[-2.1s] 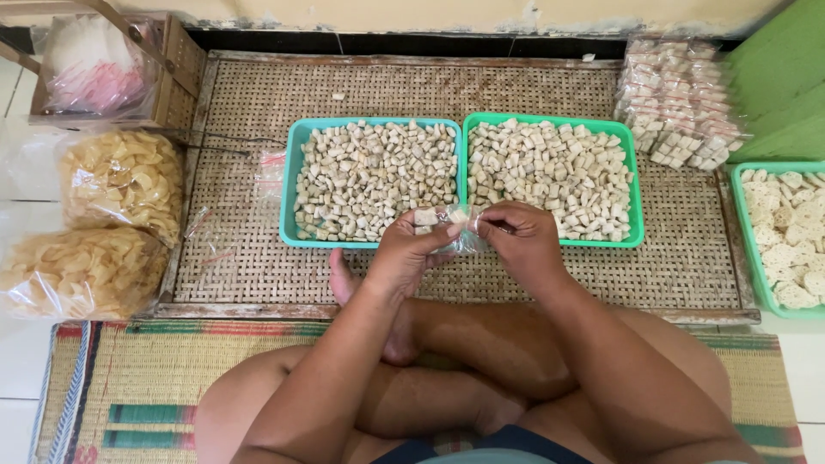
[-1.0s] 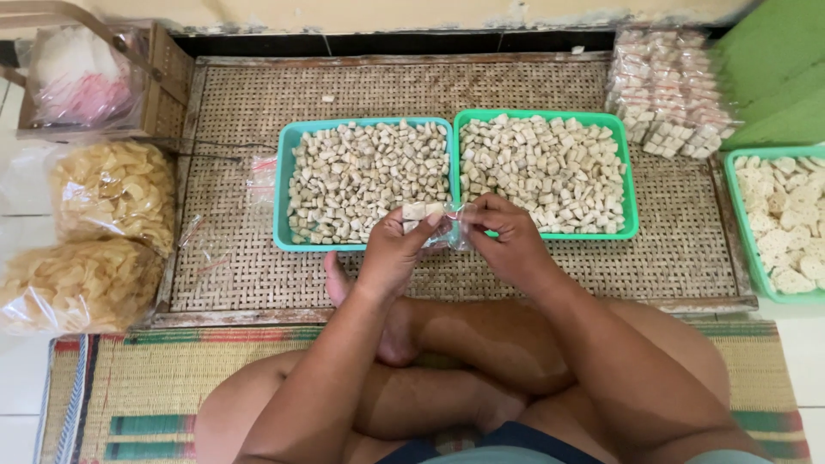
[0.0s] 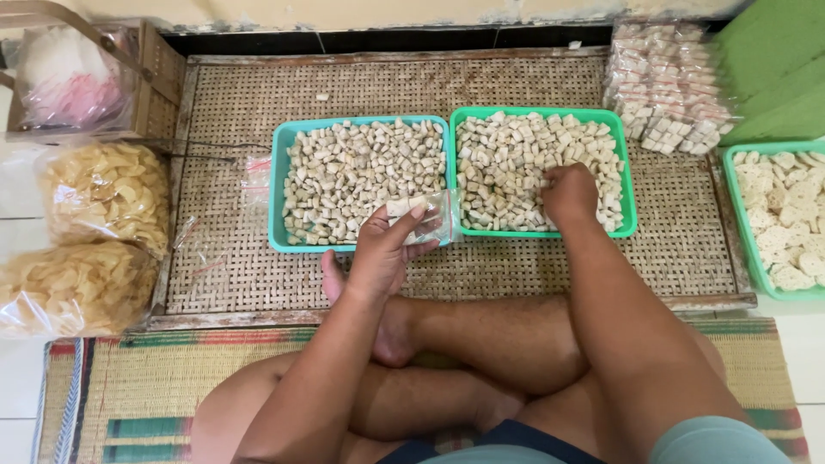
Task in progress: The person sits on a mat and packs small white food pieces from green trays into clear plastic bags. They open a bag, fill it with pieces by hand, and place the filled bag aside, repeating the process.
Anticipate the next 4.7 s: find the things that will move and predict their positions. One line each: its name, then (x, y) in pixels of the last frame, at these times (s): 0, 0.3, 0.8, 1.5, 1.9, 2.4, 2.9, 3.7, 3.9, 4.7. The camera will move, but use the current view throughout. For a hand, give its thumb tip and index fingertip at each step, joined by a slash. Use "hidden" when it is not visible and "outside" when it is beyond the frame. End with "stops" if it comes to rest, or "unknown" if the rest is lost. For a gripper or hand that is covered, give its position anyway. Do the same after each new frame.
small clear plastic bag: (420, 219) (415, 218) (414, 217) (427, 224) (433, 225) (438, 236) (432, 227) (423, 219) (424, 220) (415, 218)
small white food piece: hidden hidden (477, 204) (445, 232) (448, 231) hidden hidden hidden hidden hidden
left hand: (421, 207)/(421, 201) (416, 206)/(415, 200) (415, 205)/(413, 199) (433, 213)/(431, 209) (433, 215)/(429, 212) (441, 223)/(436, 220) (432, 217)/(429, 210) (420, 209)/(420, 201) (424, 210)/(424, 202) (416, 208)/(415, 203)
right hand: (542, 193)/(544, 182) (529, 180)/(535, 170) (485, 205)/(486, 195) (456, 230)/(454, 224) (462, 240)/(456, 224) (464, 246)/(456, 255) (478, 226)/(464, 219) (526, 187)/(536, 187) (528, 188)/(533, 185) (521, 168)/(514, 158)

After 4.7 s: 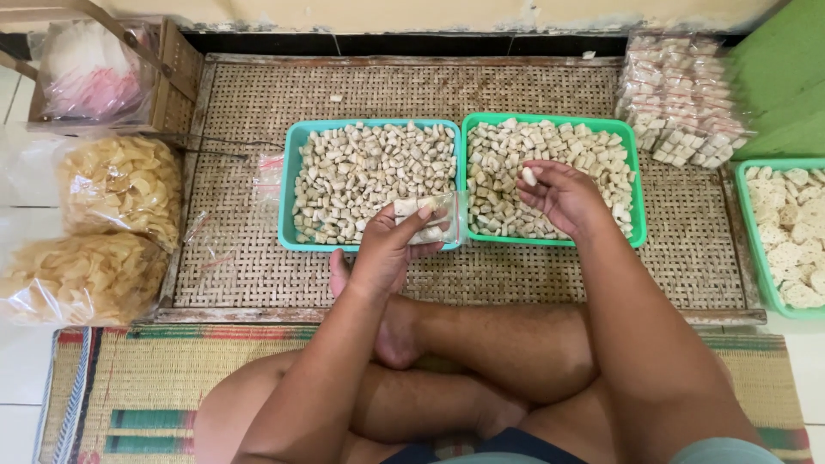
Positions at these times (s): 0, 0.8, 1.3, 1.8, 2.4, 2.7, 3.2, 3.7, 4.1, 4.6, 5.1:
small clear plastic bag: (428, 219) (429, 218) (436, 222) (438, 223) (445, 223) (442, 224) (433, 226) (441, 228) (428, 220) (427, 217) (433, 217)
small white food piece: (528, 177) (469, 216) (451, 222) (452, 220) hidden hidden hidden hidden hidden hidden hidden
left hand: (430, 209)/(428, 204) (430, 206)/(426, 203) (439, 212)/(435, 207) (442, 215)/(439, 210) (453, 223)/(445, 215) (454, 224)/(444, 214) (440, 212)/(437, 213) (441, 215)/(443, 217) (428, 208)/(429, 210) (421, 203)/(428, 206) (430, 206)/(432, 206)
right hand: (534, 173)/(528, 164) (478, 221)/(478, 210) (466, 225)/(463, 212) (466, 217)/(460, 208) (458, 226)/(457, 219) (455, 230)/(452, 220) (451, 241)/(444, 217) (470, 239)/(457, 213) (556, 180)/(550, 164) (527, 213)/(530, 208) (527, 206)/(525, 204)

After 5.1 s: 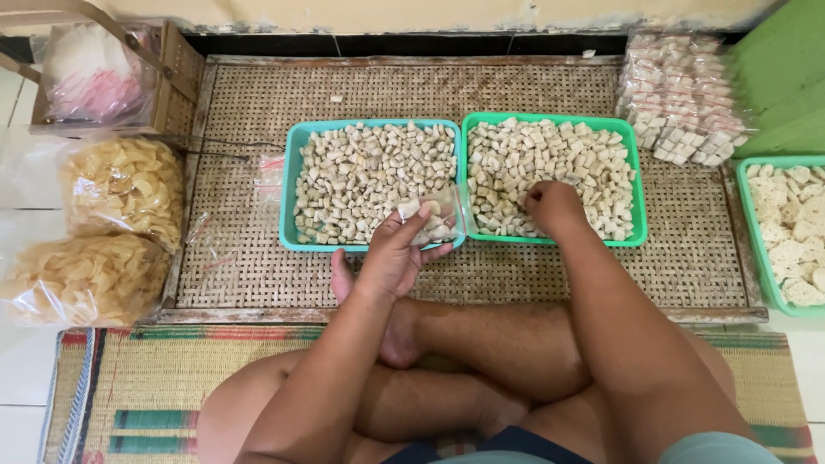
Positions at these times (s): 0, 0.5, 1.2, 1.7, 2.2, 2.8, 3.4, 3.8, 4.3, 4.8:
small white food piece: hidden (499, 187) (471, 218) (460, 221) (456, 216) hidden hidden hidden hidden hidden
left hand: (430, 206)/(432, 205) (433, 209)/(431, 201) (441, 214)/(437, 206) (446, 217)/(441, 210) (446, 216)/(438, 208) (450, 220)/(446, 212) (449, 219)/(446, 211) (449, 220)/(445, 216) (452, 228)/(444, 223) (440, 214)/(430, 212)
right hand: (527, 204)/(525, 203) (510, 186)/(506, 178) (480, 221)/(479, 206) (472, 216)/(472, 205) (458, 230)/(462, 207) (462, 221)/(462, 212) (459, 223)/(454, 208) (462, 228)/(458, 214) (464, 234)/(455, 219) (545, 169)/(545, 161)

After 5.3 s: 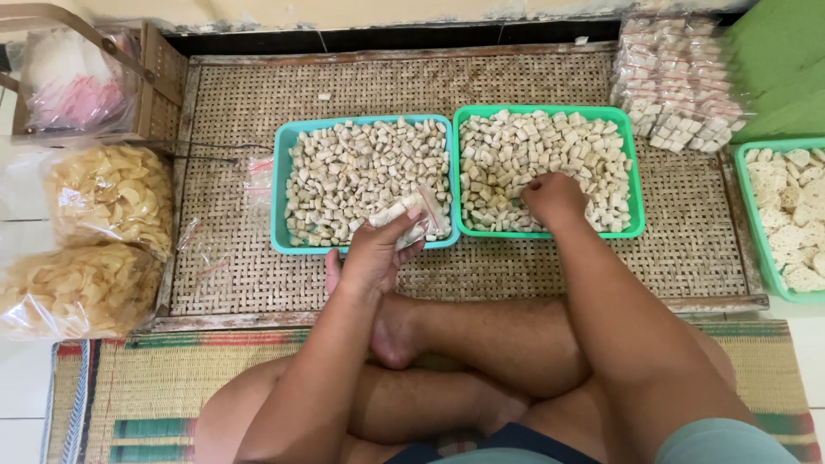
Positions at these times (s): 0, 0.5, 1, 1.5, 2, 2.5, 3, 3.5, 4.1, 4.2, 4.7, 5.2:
small clear plastic bag: (409, 220) (411, 221) (410, 220) (418, 226) (425, 228) (420, 228) (440, 255) (442, 266) (439, 251) (440, 245) (502, 224) (698, 153)
small white food piece: hidden hidden (467, 200) (454, 227) (449, 234) hidden hidden hidden hidden hidden hidden hidden
left hand: (422, 209)/(414, 208) (427, 213)/(418, 211) (426, 212)/(415, 210) (438, 220)/(428, 214) (443, 225)/(433, 220) (436, 219)/(425, 214) (436, 233)/(439, 227) (451, 233)/(447, 233) (446, 226)/(441, 217) (441, 219)/(440, 216) (440, 225)/(441, 224) (466, 292)/(507, 300)
right hand: (525, 191)/(526, 191) (513, 194)/(517, 190) (471, 206)/(470, 190) (458, 232)/(458, 215) (454, 232)/(454, 222) (452, 235)/(448, 223) (467, 233)/(461, 234) (464, 238)/(466, 244) (444, 229)/(442, 213) (445, 226)/(443, 219) (510, 204)/(508, 197) (723, 132)/(728, 121)

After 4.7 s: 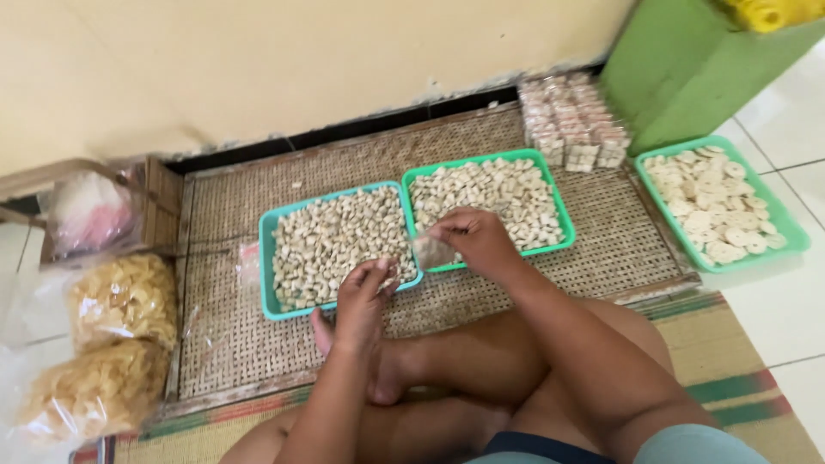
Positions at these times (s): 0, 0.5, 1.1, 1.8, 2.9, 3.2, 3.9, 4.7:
small clear plastic bag: (433, 249) (585, 168) (564, 158) (559, 147) (560, 154) stops
left hand: (387, 260)/(391, 260) (428, 315)/(466, 317) (421, 314)/(469, 325) (420, 316)/(469, 325) (242, 299)/(245, 292) (255, 283)/(243, 281) (266, 273)/(250, 278) (236, 277)/(243, 279)
right hand: (435, 233)/(432, 227) (594, 150)/(596, 142) (562, 144)/(563, 144) (568, 137)/(571, 128) (423, 341)/(409, 334) (414, 348)/(398, 343) (406, 346)/(393, 344) (408, 350)/(392, 348)

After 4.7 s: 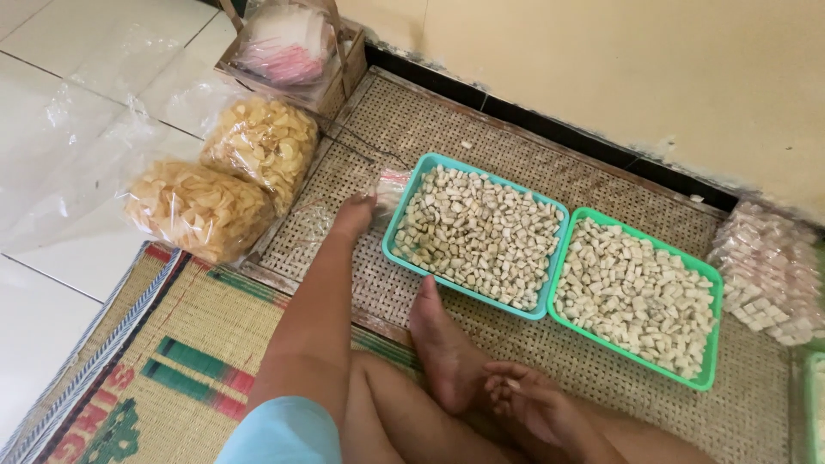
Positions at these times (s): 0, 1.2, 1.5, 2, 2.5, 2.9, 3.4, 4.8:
small clear plastic bag: (385, 197) (584, 344) (586, 328) (558, 306) (552, 314) (554, 320) (541, 326) (548, 319)
left hand: (377, 199)/(375, 201) (604, 326)/(598, 323) (599, 308)/(590, 304) (571, 290)/(565, 289) (558, 314)/(549, 304) (558, 310)/(563, 313) (560, 304)/(543, 323) (548, 337)/(560, 308)
right hand: (509, 387)/(486, 369) (587, 329)/(580, 318) (590, 314)/(583, 309) (571, 301)/(568, 298) (575, 314)/(577, 302) (571, 330)/(561, 325) (562, 341)/(545, 318) (563, 340)/(546, 309)

